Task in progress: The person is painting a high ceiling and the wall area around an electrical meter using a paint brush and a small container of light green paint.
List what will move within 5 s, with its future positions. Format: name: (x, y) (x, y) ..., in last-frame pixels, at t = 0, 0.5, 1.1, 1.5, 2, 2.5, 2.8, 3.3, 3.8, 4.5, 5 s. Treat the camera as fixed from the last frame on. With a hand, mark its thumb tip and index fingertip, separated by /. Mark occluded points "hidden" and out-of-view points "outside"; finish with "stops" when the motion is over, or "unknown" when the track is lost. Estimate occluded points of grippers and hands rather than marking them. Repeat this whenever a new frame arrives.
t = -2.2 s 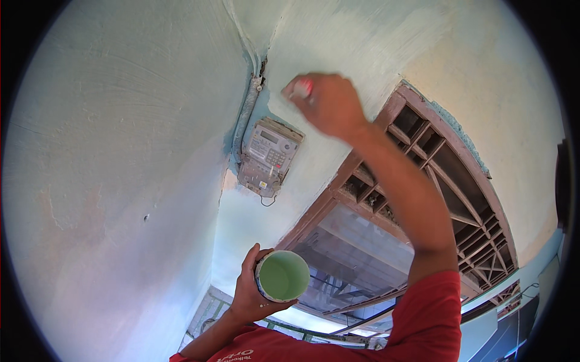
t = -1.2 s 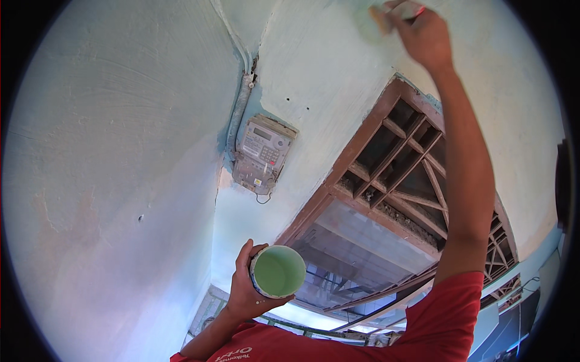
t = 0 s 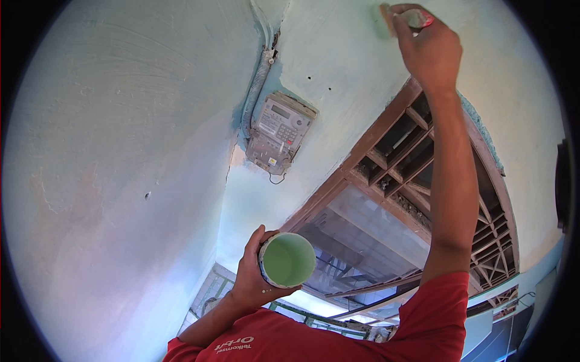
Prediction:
small round container of green paint: (287, 261) (290, 260) (292, 258) (288, 262) (289, 264) (271, 264) (264, 269) (265, 276) (267, 275) (270, 273) (282, 267)
paint brush with red-tipped handle: (399, 20) (404, 35) (451, 21) (354, 120) (452, 43) (314, 186) (323, 210) (329, 207) (380, 147) (350, 90) (421, 131)
left hand: (300, 290)/(261, 224) (302, 290)/(265, 224) (304, 285)/(268, 223) (300, 289)/(264, 228) (301, 292)/(263, 229) (285, 293)/(243, 232) (274, 296)/(238, 237) (279, 301)/(237, 245) (280, 300)/(242, 244) (285, 298)/(245, 241) (291, 294)/(262, 233)
right hand: (397, 19)/(399, 14) (402, 31)/(406, 31) (458, 23)/(458, 22) (351, 142)/(343, 130) (437, 33)/(442, 26) (314, 203)/(313, 198) (324, 213)/(327, 206) (339, 206)/(339, 202) (406, 156)/(405, 152) (352, 95)/(355, 89) (439, 150)/(443, 145)

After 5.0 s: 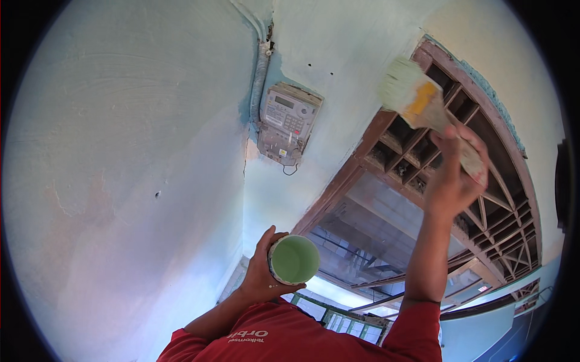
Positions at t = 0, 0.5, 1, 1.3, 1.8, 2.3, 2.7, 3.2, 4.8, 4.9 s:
small round container of green paint: (294, 260) (295, 264) (299, 252) (297, 252) (293, 255) (301, 257) (310, 255) (291, 258) (297, 281) (300, 272)
paint brush with red-tipped handle: (430, 110) (347, 72) (327, 66) (376, 44) (408, 53) (407, 21) (314, 76) (500, 140) (494, 196) (448, 194)
left hand: (304, 287)/(273, 226) (307, 291)/(271, 231) (310, 278)/(274, 219) (308, 278)/(275, 221) (307, 281)/(268, 221) (313, 284)/(279, 224) (320, 283)/(287, 220) (302, 286)/(267, 223) (308, 304)/(277, 249) (309, 297)/(278, 241)
right hand: (452, 131)/(457, 125) (349, 73)/(351, 65) (330, 66)/(334, 60) (389, 53)/(387, 46) (417, 61)/(420, 57) (413, 18)/(415, 16) (329, 71)/(331, 65) (516, 173)/(516, 165) (506, 219)/(505, 204) (470, 219)/(467, 208)

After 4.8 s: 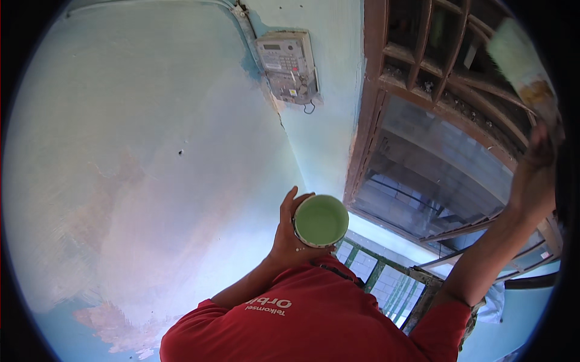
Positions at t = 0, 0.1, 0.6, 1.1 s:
small round container of green paint: (320, 221) (322, 210) (339, 191) (342, 196)
paint brush with red-tipped handle: (538, 98) (468, 91) (352, 193) (355, 197)
left hand: (334, 249)/(296, 187) (336, 241)/(293, 177) (352, 218)/(317, 161) (352, 220)/(320, 166)

